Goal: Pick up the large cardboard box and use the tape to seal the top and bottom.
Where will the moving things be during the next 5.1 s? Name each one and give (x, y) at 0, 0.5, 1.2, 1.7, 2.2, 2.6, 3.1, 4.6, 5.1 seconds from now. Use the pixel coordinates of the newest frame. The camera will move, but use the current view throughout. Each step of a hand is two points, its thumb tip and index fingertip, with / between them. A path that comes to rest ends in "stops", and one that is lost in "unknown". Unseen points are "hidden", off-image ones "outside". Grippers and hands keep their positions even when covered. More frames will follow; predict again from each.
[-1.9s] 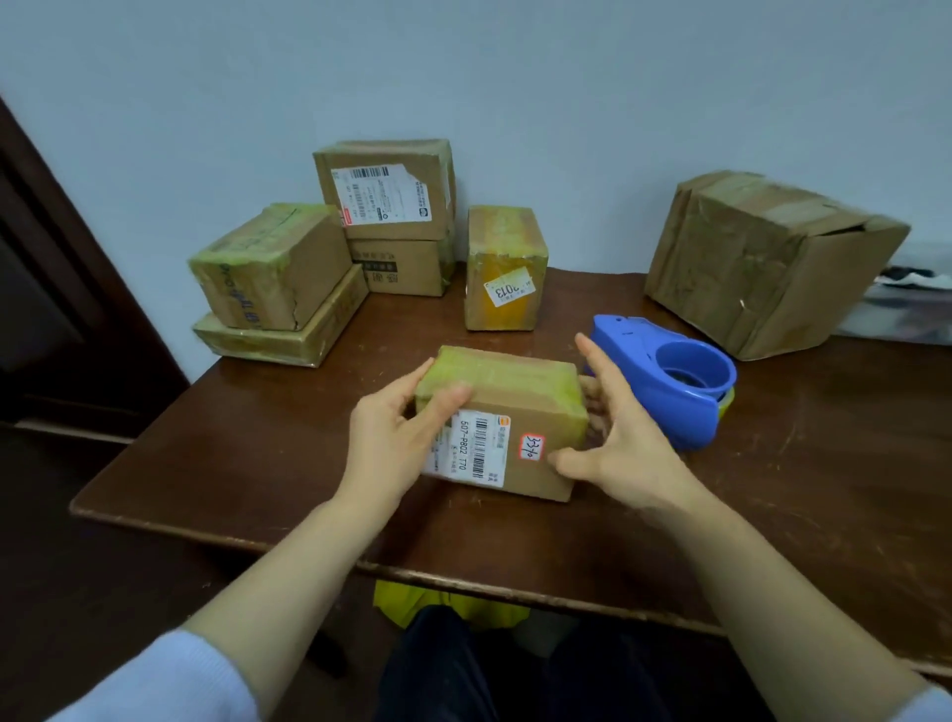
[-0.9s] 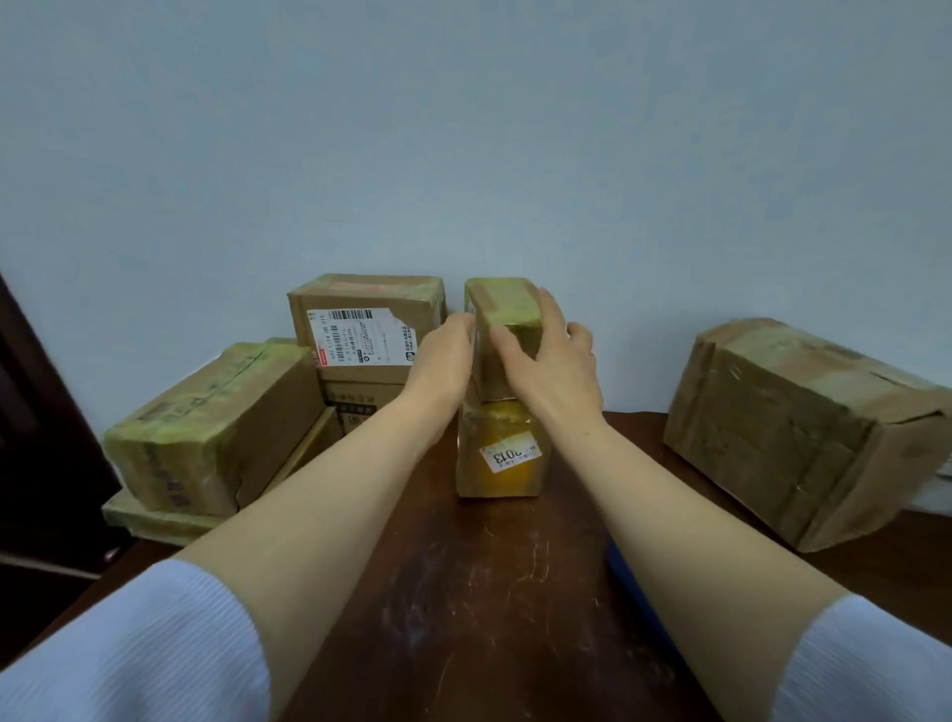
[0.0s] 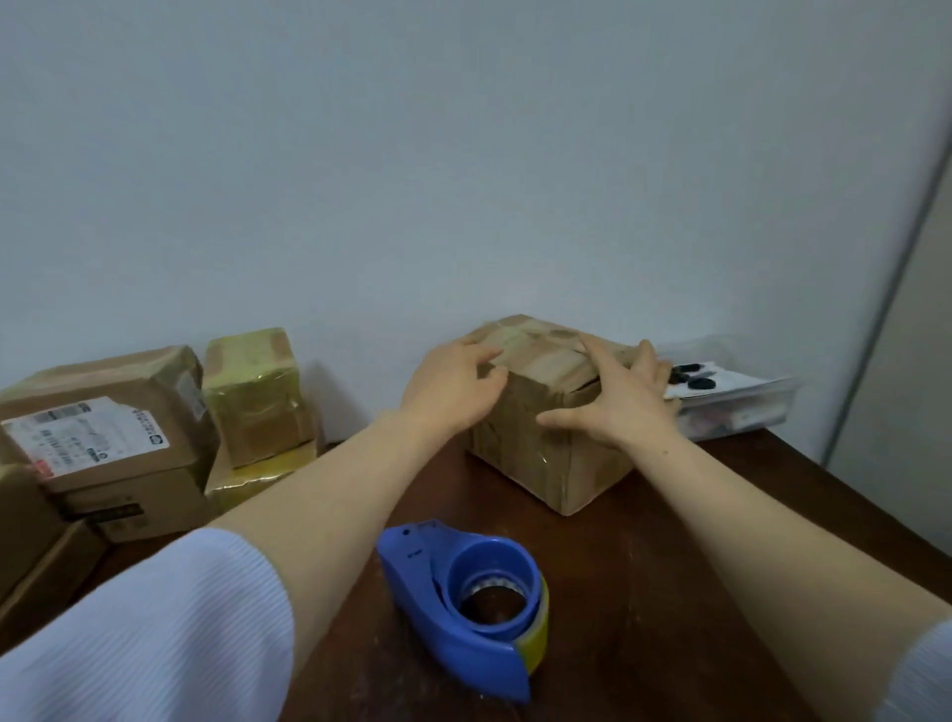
large cardboard box: (553, 414) (546, 407) (209, 537) outside outside stops
blue tape dispenser: (469, 603) (469, 603) (469, 603) (469, 603) (446, 590) (466, 576) (395, 445) outside (56, 606)
left hand: (499, 365)/(497, 346) (503, 340)/(459, 340) (12, 332)/(14, 325) outside outside/(148, 617) outside/(151, 632) outside/(146, 504) outside outside
right hand: (537, 414)/(583, 332) (560, 418)/(592, 343) (187, 556)/(275, 298) outside/(146, 644) (394, 682)/(455, 624) (436, 601)/(494, 605) (341, 368)/(353, 420) outside outside

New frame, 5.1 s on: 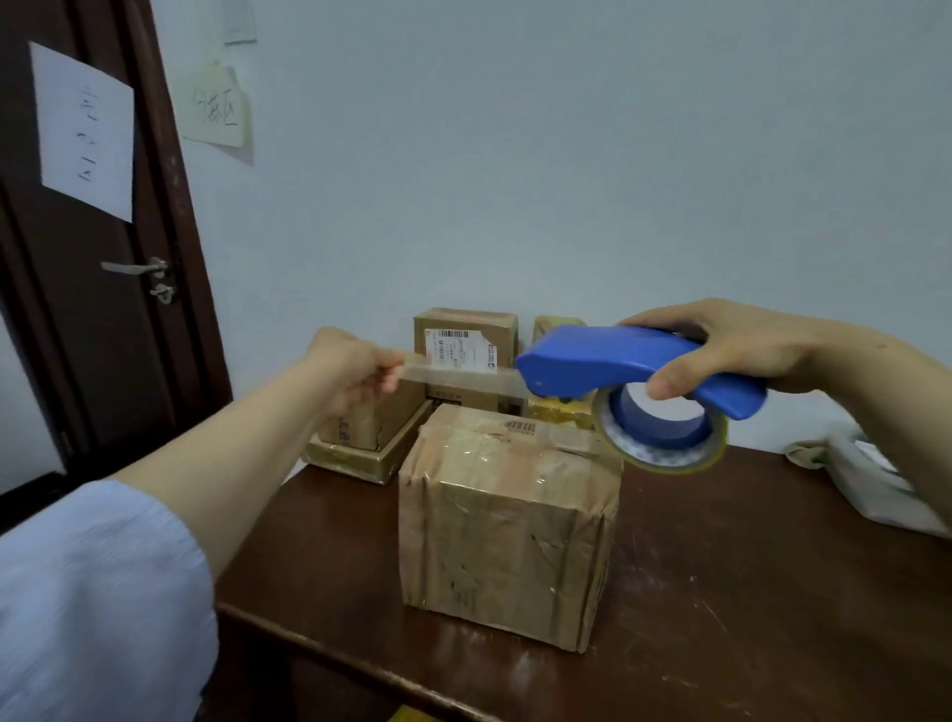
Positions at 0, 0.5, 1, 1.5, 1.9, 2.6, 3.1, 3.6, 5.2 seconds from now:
blue tape dispenser: (643, 387) (630, 408) (609, 408) (601, 417) (598, 419) (602, 421) (696, 433) (729, 464) (742, 482)
left hand: (406, 360)/(402, 368) (379, 397)/(375, 404) (378, 408)/(373, 413) (405, 475)/(413, 480) (407, 471)/(411, 484) (494, 423)/(489, 413) (508, 426)/(492, 400) (542, 433)/(502, 396) (628, 463)/(593, 416)
right hand: (655, 395)/(601, 354) (625, 415)/(589, 380) (613, 418)/(573, 387) (604, 428)/(567, 399) (605, 425)/(566, 401) (589, 420)/(555, 383) (751, 457)/(652, 398) (786, 478)/(676, 422) (750, 486)/(680, 456)

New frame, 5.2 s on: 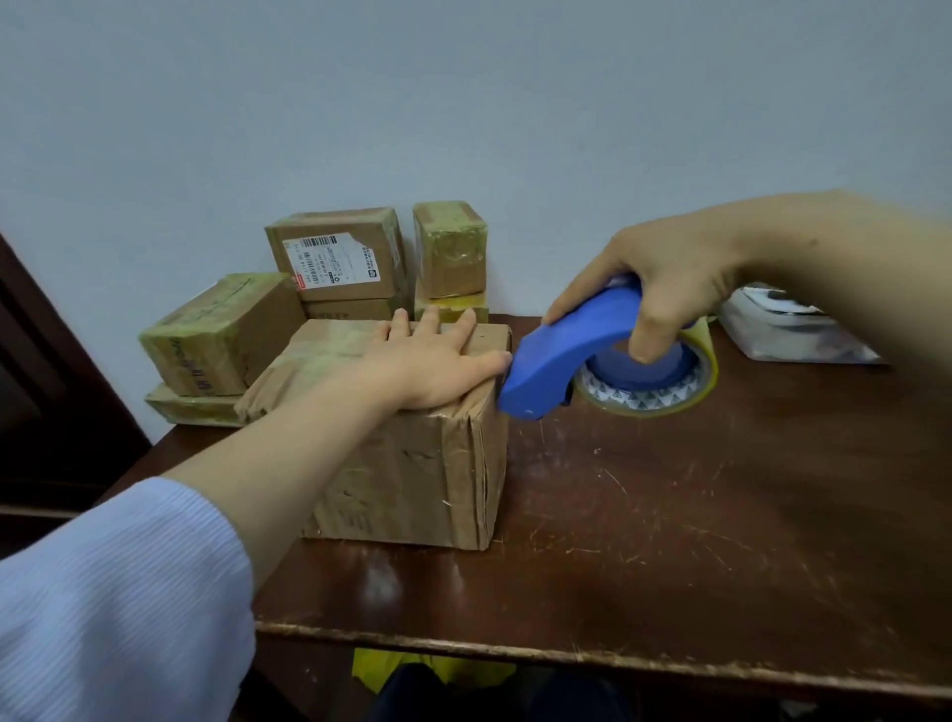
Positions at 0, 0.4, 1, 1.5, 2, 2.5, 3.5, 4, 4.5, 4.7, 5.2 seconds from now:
blue tape dispenser: (610, 350) (622, 347) (639, 344) (596, 389) (604, 411) stops
left hand: (509, 353)/(473, 308) (504, 351)/(472, 308) (507, 355)/(471, 311) (513, 356)/(471, 308) (510, 352)/(471, 308) (486, 332)/(466, 305) (324, 365)/(329, 349) (283, 414)/(332, 363) (282, 399)/(303, 369) (254, 347)/(266, 379) (312, 336)/(284, 381)

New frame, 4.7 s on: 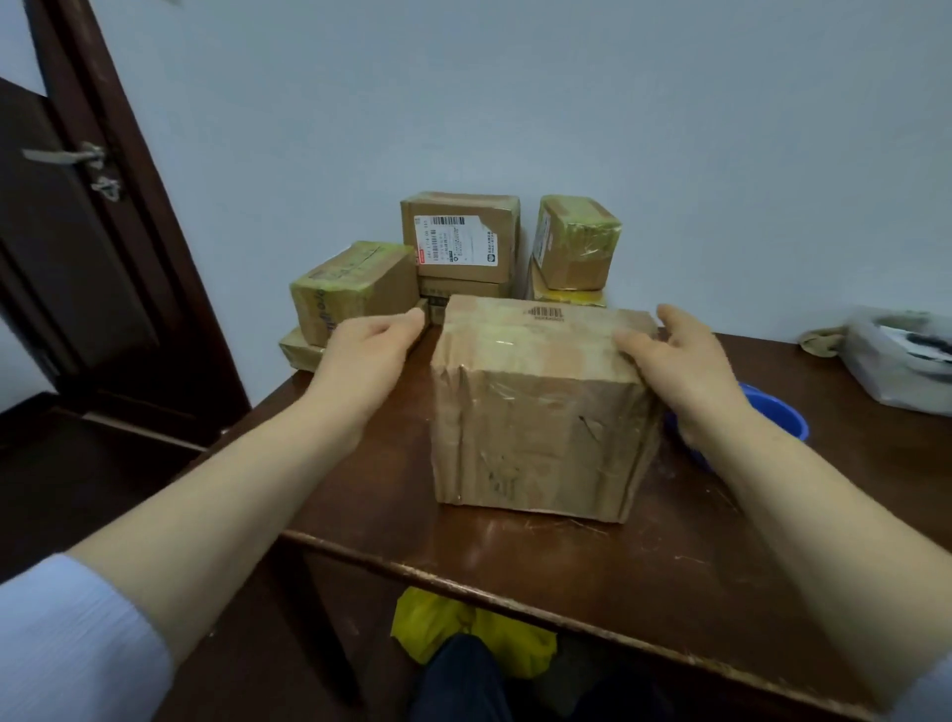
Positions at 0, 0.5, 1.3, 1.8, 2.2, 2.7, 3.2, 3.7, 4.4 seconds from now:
large cardboard box: (544, 408) (541, 402) (544, 404) (547, 411) (546, 407) (548, 407) (546, 410) (546, 408) (529, 426)
blue tape dispenser: (766, 420) (766, 420) (766, 420) (766, 420) (766, 420) (766, 420) (766, 420) (766, 420) (736, 419)
left hand: (424, 306)/(433, 338) (461, 306)/(434, 343) (485, 318)/(458, 356) (528, 345)/(540, 328) (485, 332)/(482, 315) (491, 318)/(434, 353) (546, 334)/(547, 315) (564, 396)/(556, 325) (621, 389)/(575, 332)
right hand: (614, 329)/(623, 315) (632, 327)/(629, 329) (584, 326)/(609, 351) (557, 340)/(536, 335) (633, 325)/(627, 348) (629, 323)/(671, 379) (554, 332)/(542, 316) (707, 375)/(736, 357) (695, 439)/(746, 440)

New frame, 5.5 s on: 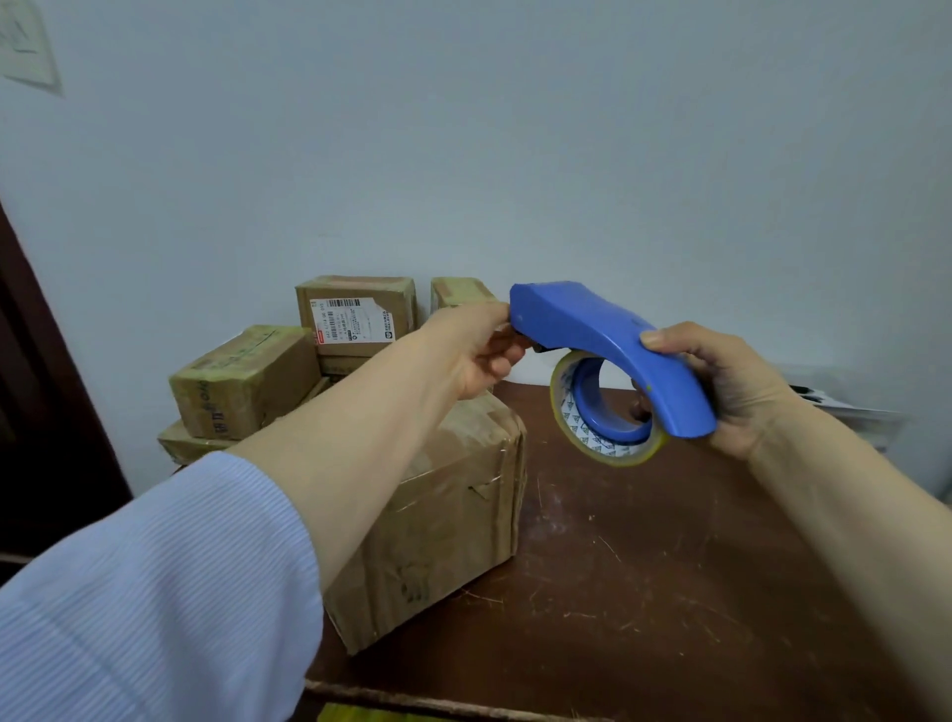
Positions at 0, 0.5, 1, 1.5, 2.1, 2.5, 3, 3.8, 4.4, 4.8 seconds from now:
blue tape dispenser: (613, 365) (662, 402) (618, 376) (586, 366) (594, 383) (600, 431) (677, 514) (642, 591) (622, 536) (628, 567)
left hand: (517, 326)/(526, 328) (457, 313)/(445, 327) (463, 335)/(456, 349) (463, 359)/(452, 366) (452, 349)/(455, 355) (509, 478)/(486, 388) (511, 474)/(475, 393) (530, 445)/(487, 405) (534, 455)/(476, 392) (533, 458)/(480, 392)
right hand: (630, 360)/(631, 350) (637, 390)/(619, 396) (592, 398)/(587, 414) (579, 391)/(575, 410) (583, 388)/(572, 399) (577, 392)/(562, 399) (657, 485)/(641, 504) (634, 583)/(644, 488) (587, 533)/(563, 448) (582, 583)/(570, 532)

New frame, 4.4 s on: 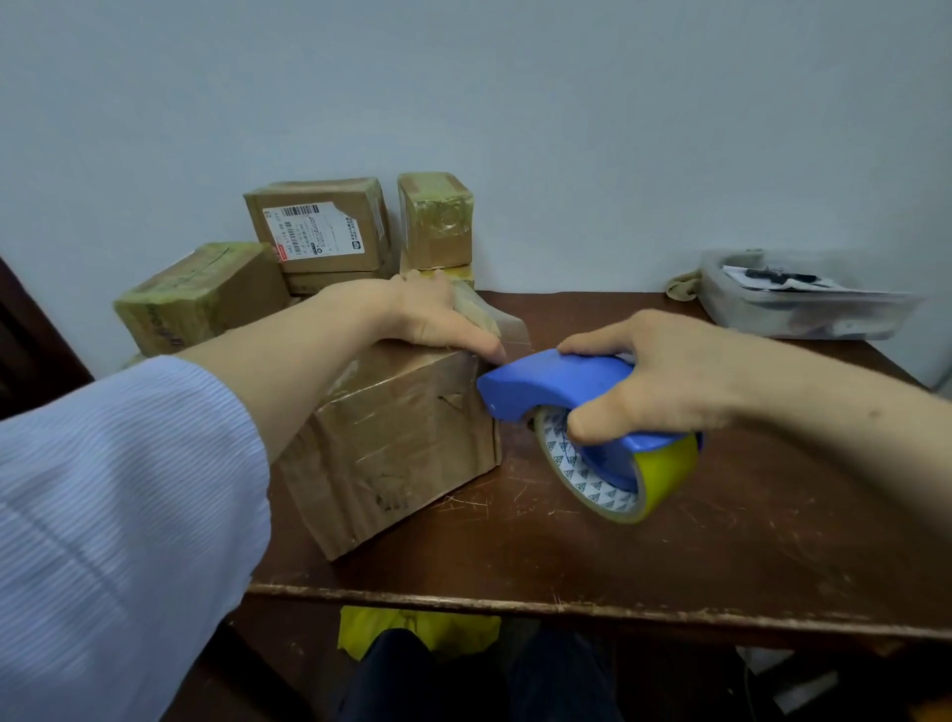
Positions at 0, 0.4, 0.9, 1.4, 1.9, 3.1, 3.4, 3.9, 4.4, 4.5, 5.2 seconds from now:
large cardboard box: (390, 420) (390, 420) (390, 414) (367, 433) (360, 420) (347, 405) (347, 405) (347, 405) (315, 289) (297, 240) (305, 348)
blue tape dispenser: (592, 424) (601, 458) (626, 372) (539, 377) stops
left hand: (511, 356)/(449, 296) (509, 359)/(453, 295) (509, 363)/(445, 288) (455, 290)/(416, 295) (374, 320)/(372, 322) (379, 273)/(398, 253) (373, 313)/(399, 285) (373, 317)/(396, 286) (327, 231)/(295, 178) (313, 203)/(282, 129) (304, 364)/(284, 296)
right hand: (560, 428)/(539, 343) (555, 478)/(548, 431) (597, 411)/(611, 348) (462, 350)/(478, 312) (471, 322)/(478, 300) (444, 259)/(419, 255) (438, 298)/(423, 289) (421, 311)/(409, 289) (408, 241)/(435, 184) (403, 234)/(446, 152) (417, 339)/(428, 312)

